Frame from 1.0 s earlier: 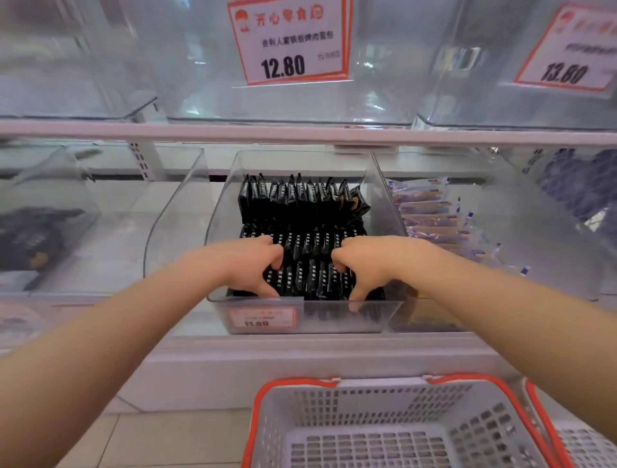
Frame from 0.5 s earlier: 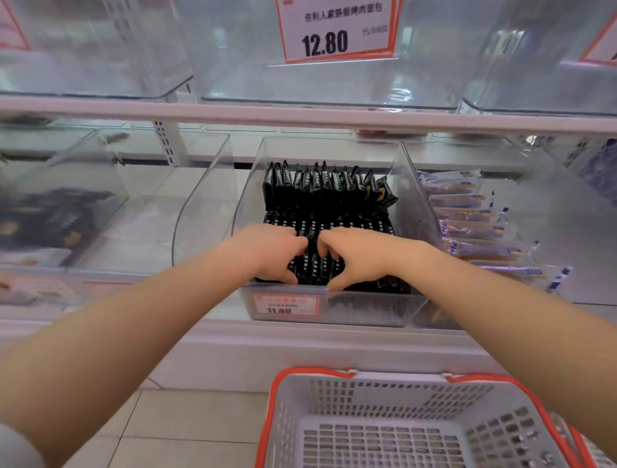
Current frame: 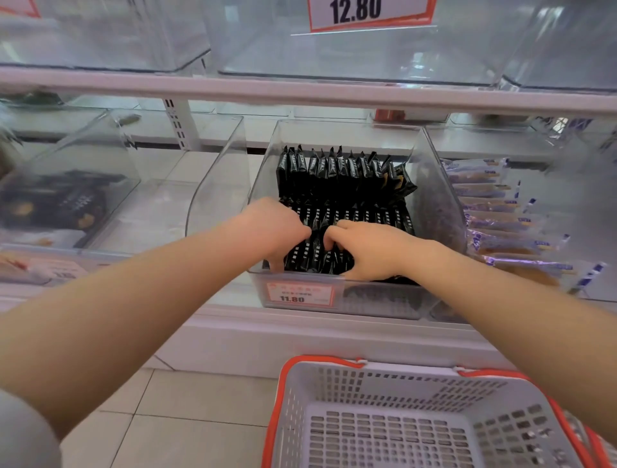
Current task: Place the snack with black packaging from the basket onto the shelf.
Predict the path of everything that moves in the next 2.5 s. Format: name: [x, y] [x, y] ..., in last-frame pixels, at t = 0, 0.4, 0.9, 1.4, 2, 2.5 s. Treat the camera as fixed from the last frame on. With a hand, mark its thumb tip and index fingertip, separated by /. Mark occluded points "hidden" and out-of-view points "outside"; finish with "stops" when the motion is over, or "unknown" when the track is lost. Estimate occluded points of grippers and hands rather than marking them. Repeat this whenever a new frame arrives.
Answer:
bunch of black snack packets: [314, 257] [303, 255] [299, 250] [339, 254] [359, 257] [359, 257]
left hand: [281, 268]/[292, 237] [280, 271]/[288, 245] [278, 260]/[285, 233] [290, 251]/[294, 230] [341, 276]/[332, 275] [356, 277]/[359, 238]
right hand: [327, 278]/[327, 246] [304, 269]/[311, 249] [292, 258]/[306, 233] [405, 294]/[394, 253] [385, 289]/[396, 287] [446, 289]/[442, 262]

